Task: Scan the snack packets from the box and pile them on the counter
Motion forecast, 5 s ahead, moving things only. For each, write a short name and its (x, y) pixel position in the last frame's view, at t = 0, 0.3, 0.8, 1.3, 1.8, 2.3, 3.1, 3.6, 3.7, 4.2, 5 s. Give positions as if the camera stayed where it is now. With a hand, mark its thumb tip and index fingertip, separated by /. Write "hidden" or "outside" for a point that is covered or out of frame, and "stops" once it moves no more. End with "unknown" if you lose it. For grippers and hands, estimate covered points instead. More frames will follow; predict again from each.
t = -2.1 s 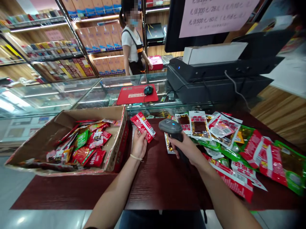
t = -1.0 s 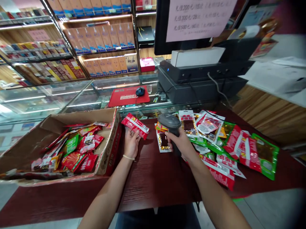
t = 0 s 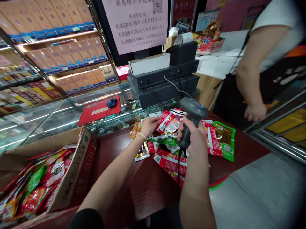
black handheld barcode scanner: (192, 113) (185, 116) (137, 126) (50, 145) (48, 146) (80, 136) (124, 141) (121, 145) (125, 137) (155, 120) (133, 129)
small clear and pink snack packet: hidden hidden hidden hidden hidden (27, 156) (111, 141) (111, 141) (112, 141) (140, 156) (140, 148)
left hand: (161, 123)/(161, 120) (156, 126)/(159, 122) (43, 171)/(48, 161) (45, 171)/(51, 168) (56, 177)/(58, 172) (20, 164)/(24, 155) (109, 144)/(110, 141) (109, 144)/(107, 142) (110, 144)/(108, 144) (138, 147)/(137, 146) (95, 155)/(102, 147)
right hand: (183, 117)/(188, 118) (177, 118)/(179, 120) (131, 133)/(134, 133) (40, 157)/(52, 154) (40, 159)/(52, 154) (71, 148)/(80, 143) (120, 150)/(126, 143) (116, 155)/(122, 150) (120, 148)/(128, 143) (149, 125)/(155, 125) (127, 136)/(133, 138)

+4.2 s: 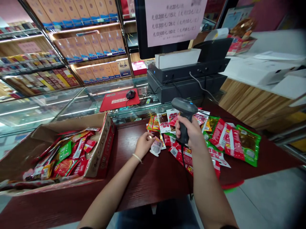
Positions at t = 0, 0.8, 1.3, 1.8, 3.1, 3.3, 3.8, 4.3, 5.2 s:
black handheld barcode scanner: (185, 111) (162, 118) (122, 130) (86, 141) (160, 121) (159, 123) stops
small clear and pink snack packet: (156, 147) (157, 140) stops
green snack packet with clear window: (65, 151) (65, 151) (65, 151) (65, 151) (131, 144) (130, 145) (126, 147) (126, 144) (128, 130)
left hand: (156, 138)/(154, 137) (126, 136)/(131, 130) (53, 142)/(55, 139) (71, 159)/(69, 155) (126, 129)/(128, 132) (125, 131)/(132, 131) (126, 138)/(126, 136) (123, 136)/(130, 130) (129, 133)/(127, 134)
right hand: (178, 116)/(182, 117) (155, 124)/(159, 126) (113, 141)/(121, 138) (77, 155)/(93, 152) (153, 126)/(158, 126) (153, 127)/(158, 130) (154, 129)/(159, 130) stops

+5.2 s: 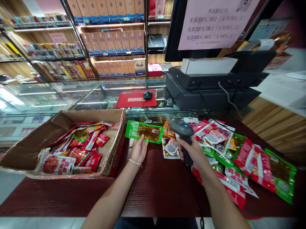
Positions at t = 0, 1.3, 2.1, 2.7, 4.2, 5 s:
black handheld barcode scanner: (183, 133) outside outside (227, 131) (134, 124) (182, 138)
green snack packet with clear window: (144, 132) (215, 141) (211, 131) (204, 130) stops
white snack packet with red lettering: (56, 164) (56, 164) (56, 164) (56, 164) (69, 126) (153, 136)
left hand: (144, 135)/(143, 135) (215, 137)/(209, 134) (205, 129)/(197, 121) (173, 123)/(172, 114) (68, 128)/(74, 127) (149, 135)/(148, 135)
right hand: (177, 139)/(181, 139) outside/(305, 178) outside (214, 140)/(216, 142) (126, 136)/(132, 132) (176, 145)/(179, 147)

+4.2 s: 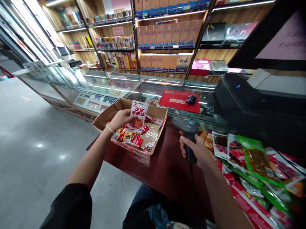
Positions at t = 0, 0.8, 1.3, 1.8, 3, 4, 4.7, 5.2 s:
black handheld barcode scanner: (188, 129) (231, 156) (221, 157) (226, 161) (241, 164) outside (211, 132) (170, 123)
white snack packet with red lettering: (138, 115) (193, 142) (177, 139) (179, 136) (186, 131) hidden (220, 147) (220, 147)
left hand: (137, 117)/(138, 116) (190, 140)/(187, 139) (175, 131)/(185, 137) (176, 132)/(178, 131) (186, 132)/(183, 128) unknown
right hand: (181, 137)/(182, 135) (223, 161)/(223, 163) (215, 161)/(215, 162) (219, 164)/(220, 167) (232, 169)/(235, 170) outside (202, 139)/(207, 142) (163, 130)/(169, 130)

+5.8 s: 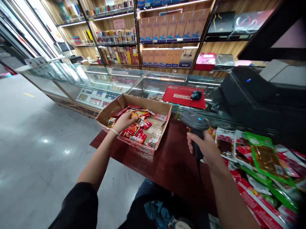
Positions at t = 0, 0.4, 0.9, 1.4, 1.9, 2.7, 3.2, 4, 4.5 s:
black handheld barcode scanner: (196, 125) (219, 137) (229, 145) (228, 146) (227, 145) (206, 148) (289, 157) outside (282, 156)
small orange and white snack packet: (134, 116) (187, 130) (189, 136) (184, 136) (189, 136) (185, 132) (196, 140) (232, 162) (223, 165)
left hand: (138, 119)/(134, 120) (180, 126)/(182, 126) (188, 136)/(189, 131) (184, 136)/(183, 131) (191, 141)/(187, 130) (185, 135)/(181, 126) (198, 140)/(192, 135) (230, 161)/(227, 157) (214, 155)/(217, 151)
right hand: (186, 133)/(190, 131) (210, 142)/(212, 143) (221, 148)/(224, 151) (220, 150)/(221, 152) (218, 149)/(221, 151) (202, 156)/(203, 152) (275, 158)/(268, 155) outside (264, 157)/(263, 161)

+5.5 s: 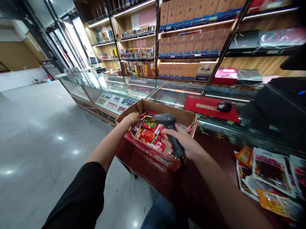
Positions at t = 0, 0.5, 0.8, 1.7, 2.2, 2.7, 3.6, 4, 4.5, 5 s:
black handheld barcode scanner: (168, 124) (175, 123) (211, 127) outside (302, 181) (281, 179) outside outside outside outside
red snack packet with white stripe: (142, 117) (150, 112) (164, 110) (239, 157) (234, 158) (218, 147) (223, 150) (239, 172) (269, 167) (290, 174)
left hand: (143, 121)/(142, 118) (145, 119)/(144, 117) (160, 118)/(159, 114) (239, 166)/(241, 159) (236, 164)/(231, 156) (221, 149)/(213, 145) (227, 156)/(219, 151) (239, 170)/(227, 160) (261, 164)/(256, 161) (271, 170)/(273, 167)
right hand: (164, 129)/(169, 130) (172, 126)/(174, 130) (206, 131)/(201, 133) (303, 188)/(291, 183) (296, 188)/(286, 184) (277, 187)/(276, 186) outside outside outside outside

